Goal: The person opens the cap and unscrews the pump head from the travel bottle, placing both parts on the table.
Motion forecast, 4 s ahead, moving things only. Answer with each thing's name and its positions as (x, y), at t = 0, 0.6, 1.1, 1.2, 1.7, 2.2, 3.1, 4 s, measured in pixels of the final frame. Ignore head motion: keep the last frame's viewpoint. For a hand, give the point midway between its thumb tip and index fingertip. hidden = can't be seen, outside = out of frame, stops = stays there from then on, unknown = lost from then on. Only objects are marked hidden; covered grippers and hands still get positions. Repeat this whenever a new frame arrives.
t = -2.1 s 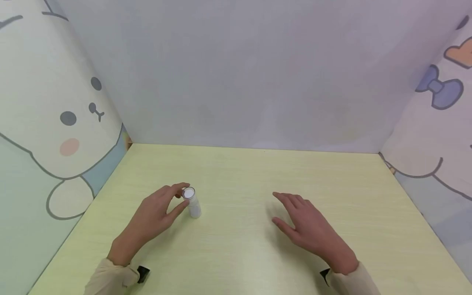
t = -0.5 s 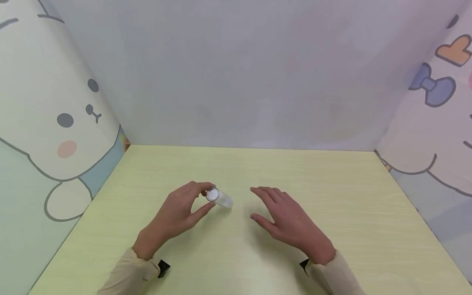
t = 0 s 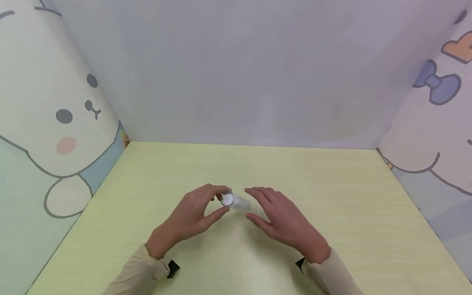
clear travel bottle body: (242, 204) (254, 208) (252, 211) (252, 211) (252, 212) (255, 209) (259, 209) (261, 208)
clear plastic cap: (229, 199) (233, 203) (231, 207) (230, 207) (230, 209) (224, 209) (217, 203) hidden
white pump head: (231, 200) (237, 204) (233, 207) (232, 207) (232, 210) (235, 209) (241, 202) (244, 201)
left hand: (228, 203) (233, 206) (239, 214) (239, 213) (239, 214) (237, 215) (228, 208) (210, 208)
right hand: (246, 207) (247, 212) (246, 215) (245, 215) (244, 216) (248, 213) (252, 213) (255, 211)

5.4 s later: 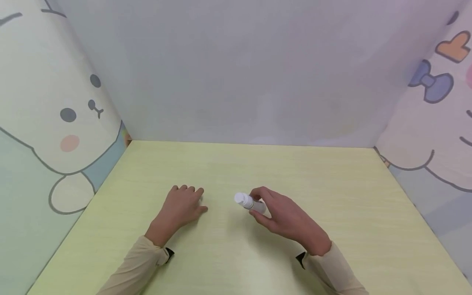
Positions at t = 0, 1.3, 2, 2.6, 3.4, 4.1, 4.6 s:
clear travel bottle body: (258, 206) (235, 204) (235, 199) (233, 201) (232, 207) stops
white pump head: (244, 200) (260, 199) (258, 195) (259, 196) (256, 202) (259, 197) (254, 199)
left hand: (201, 204) (238, 207) (234, 200) (237, 205) (235, 211) (238, 206) (240, 208)
right hand: (252, 210) (247, 206) (253, 199) (255, 201) (252, 209) (257, 198) (252, 202)

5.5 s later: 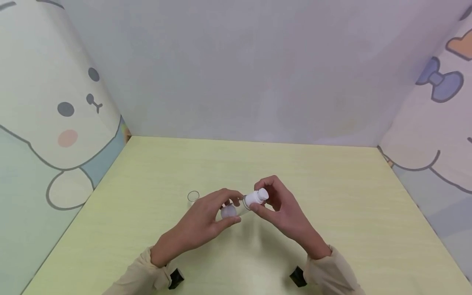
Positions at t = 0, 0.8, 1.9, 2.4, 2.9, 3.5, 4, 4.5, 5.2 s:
clear travel bottle body: (234, 209) (234, 210) (236, 210) (235, 209) (238, 209) (233, 200) (227, 201) stops
white pump head: (256, 197) (256, 199) (256, 197) (255, 196) (259, 194) (271, 181) (274, 187) (271, 199) (271, 201)
left hand: (242, 214) (241, 216) (242, 214) (242, 214) (243, 215) (235, 205) (228, 204) (227, 203) (225, 193)
right hand: (255, 201) (252, 204) (253, 202) (253, 198) (256, 198) (271, 183) (274, 192) (273, 203) (273, 204)

